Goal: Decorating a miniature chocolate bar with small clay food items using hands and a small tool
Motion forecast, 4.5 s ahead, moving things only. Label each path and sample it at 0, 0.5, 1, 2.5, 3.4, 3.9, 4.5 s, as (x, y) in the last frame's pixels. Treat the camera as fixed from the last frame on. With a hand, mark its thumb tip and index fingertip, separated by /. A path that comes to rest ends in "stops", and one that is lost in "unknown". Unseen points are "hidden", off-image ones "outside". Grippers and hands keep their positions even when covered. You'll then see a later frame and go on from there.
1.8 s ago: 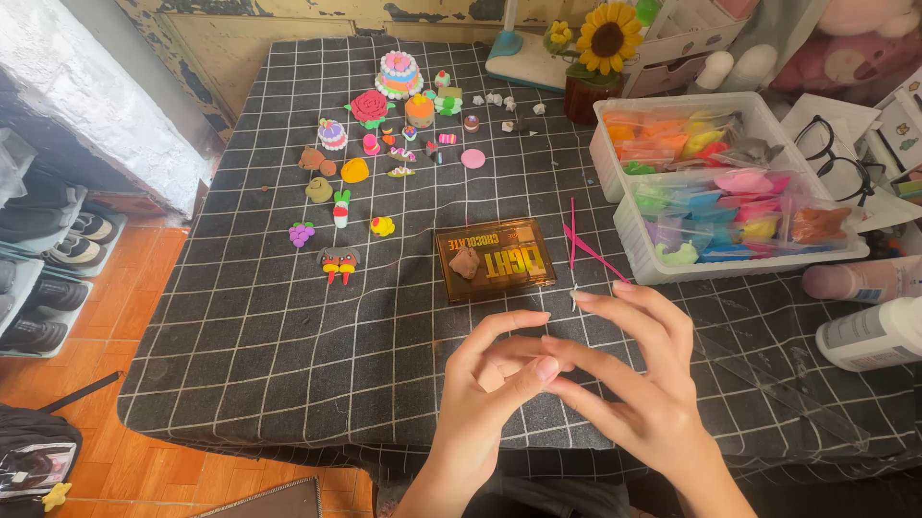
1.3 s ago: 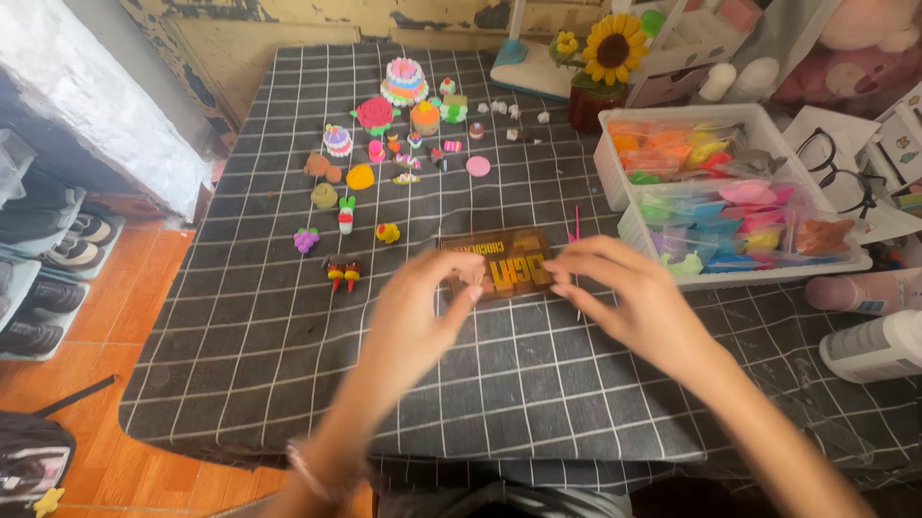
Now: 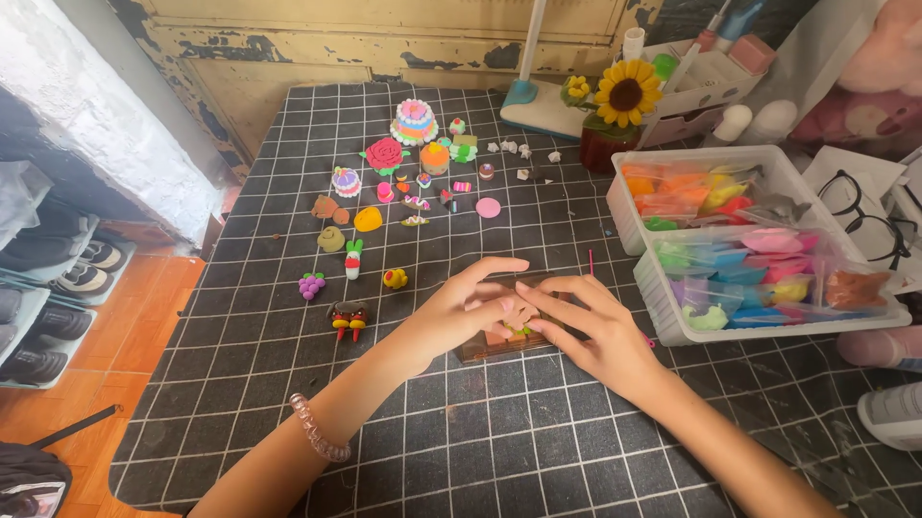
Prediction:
light brown clay lump: (516, 311) (522, 316) (527, 332) (520, 315) (519, 327) (497, 314) (486, 325)
left hand: (509, 303)/(527, 263) (521, 305)/(533, 303) (528, 328)/(535, 338) (518, 318)/(532, 330) (530, 339)/(530, 333) (491, 317)/(497, 317) (507, 322)/(515, 297)
right hand: (532, 321)/(521, 293) (532, 325)/(527, 311) (530, 338)/(530, 328) (562, 300)/(554, 278) (534, 336)/(530, 338) (587, 292)/(583, 277) (577, 283)/(573, 281)

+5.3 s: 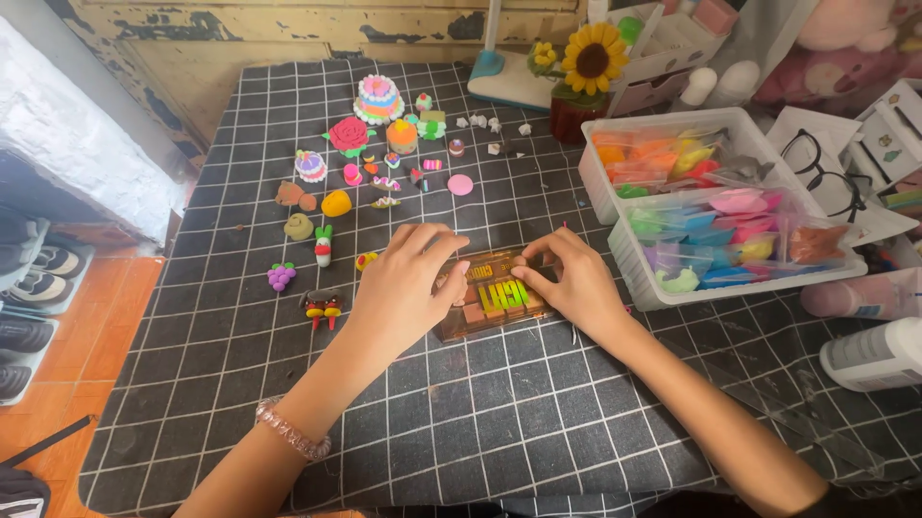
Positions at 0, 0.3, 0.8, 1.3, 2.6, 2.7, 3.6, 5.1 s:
left hand: (461, 265)/(466, 246) (460, 263)/(464, 243) (470, 268)/(481, 246) (478, 269)/(492, 248) (590, 264)/(649, 240) (524, 265)/(594, 210) (458, 289)/(514, 251) (457, 92)/(583, 79)
right hand: (519, 271)/(526, 256) (518, 268)/(519, 251) (541, 257)/(523, 234) (515, 297)/(538, 293) (498, 362)/(438, 213) (497, 331)/(481, 255) (478, 337)/(439, 265) (410, 296)/(377, 129)

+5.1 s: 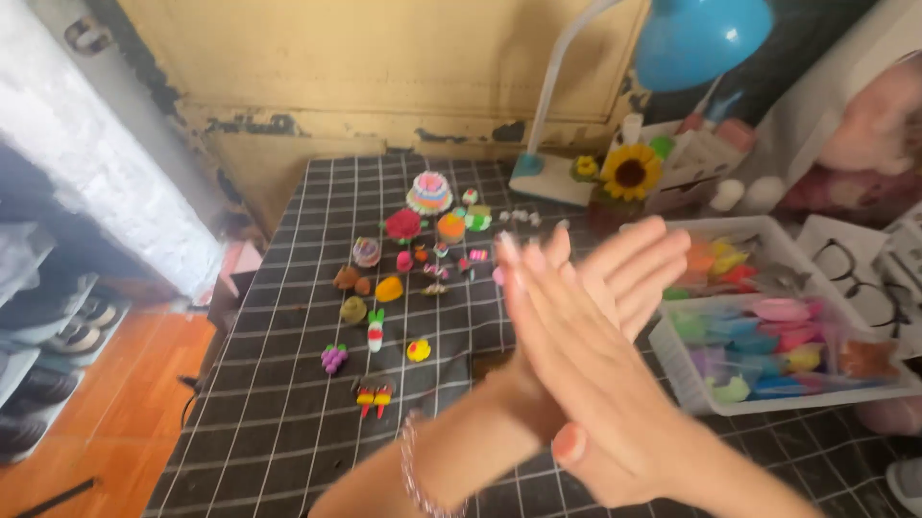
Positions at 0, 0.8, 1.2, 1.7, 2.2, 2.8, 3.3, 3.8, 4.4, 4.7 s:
left hand: (557, 232)/(663, 222) (557, 332)/(715, 287) (617, 295)/(698, 262) (659, 278)/(721, 266) (678, 252)/(690, 264) (696, 280)/(714, 258) (715, 300)/(741, 298) (705, 299)/(722, 322) (563, 361)/(574, 346) (563, 361)/(579, 340)
right hand: (570, 452)/(513, 280) (550, 316)/(554, 183) (570, 384)/(537, 242) (697, 246)/(661, 136) outside/(783, 174) (805, 312)/(779, 256) (706, 325)/(739, 273) (694, 308)/(724, 287) (595, 380)/(593, 367) (590, 380)/(590, 367)

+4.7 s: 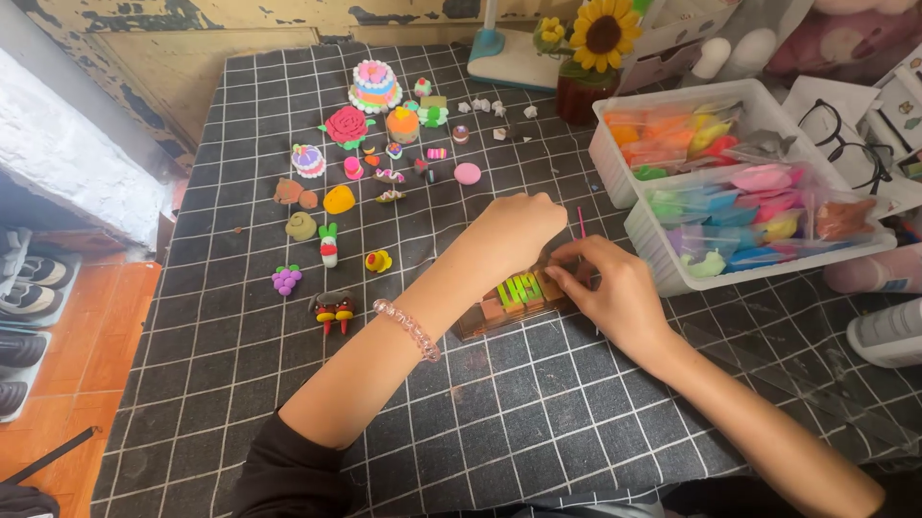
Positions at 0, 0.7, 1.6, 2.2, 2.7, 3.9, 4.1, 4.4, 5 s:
light brown clay lump: (465, 287) (465, 287) (465, 287) (465, 287) (477, 292) (494, 262) (505, 274) (524, 282) (486, 280)
left hand: (529, 257)/(545, 233) (540, 267)/(541, 243) (529, 274)/(535, 247) (484, 260)/(488, 225) (478, 299)/(462, 275) (498, 274)/(510, 240) (514, 278)/(526, 271) (519, 283)/(531, 295) (491, 268)/(491, 266)
right hand: (556, 271)/(555, 258) (549, 272)/(549, 259) (552, 276)/(553, 262) (548, 270)/(548, 258) (543, 285)/(537, 257) (527, 287)/(520, 254) (522, 288)/(515, 259) (530, 280)/(521, 272) (569, 236)/(572, 235)

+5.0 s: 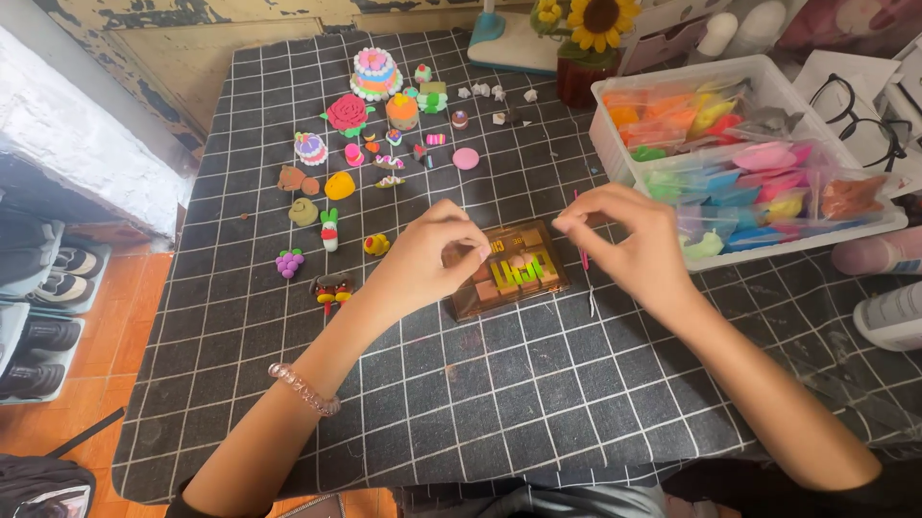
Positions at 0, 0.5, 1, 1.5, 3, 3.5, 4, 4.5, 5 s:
left hand: (484, 253)/(485, 252) (508, 287)/(491, 261) (492, 238)/(511, 237) (473, 175)/(565, 154) (453, 160)/(483, 66) outside (382, 65)/outside (390, 66)/outside (456, 100)/(538, 69)
right hand: (560, 220)/(562, 219) (548, 247)/(542, 233) (528, 271)/(535, 259) (514, 244)/(507, 211) (430, 270)/(379, 112) (274, 73)/outside (419, 19)/outside (318, 121)/outside (426, 125)/outside

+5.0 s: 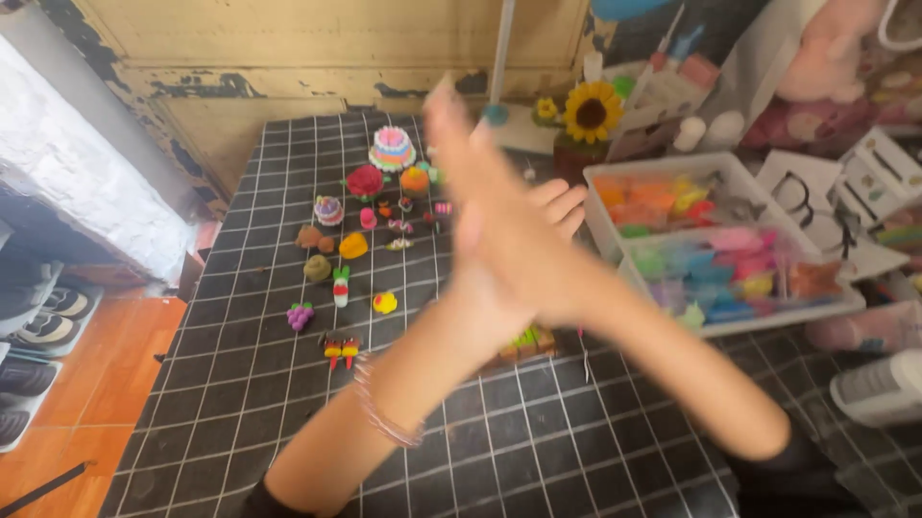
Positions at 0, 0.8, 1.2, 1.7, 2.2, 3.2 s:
left hand: (477, 184)/(543, 162) (539, 216)/(599, 168) (580, 211)/(608, 201) (567, 162)/(604, 177) (586, 178)/(602, 159) (589, 173)/(600, 124)
right hand: (465, 212)/(443, 102) (530, 216)/(477, 173) (612, 143)/(602, 79) (758, 125)/(669, 126) (731, 133)/(661, 141) (591, 185)/(597, 161)

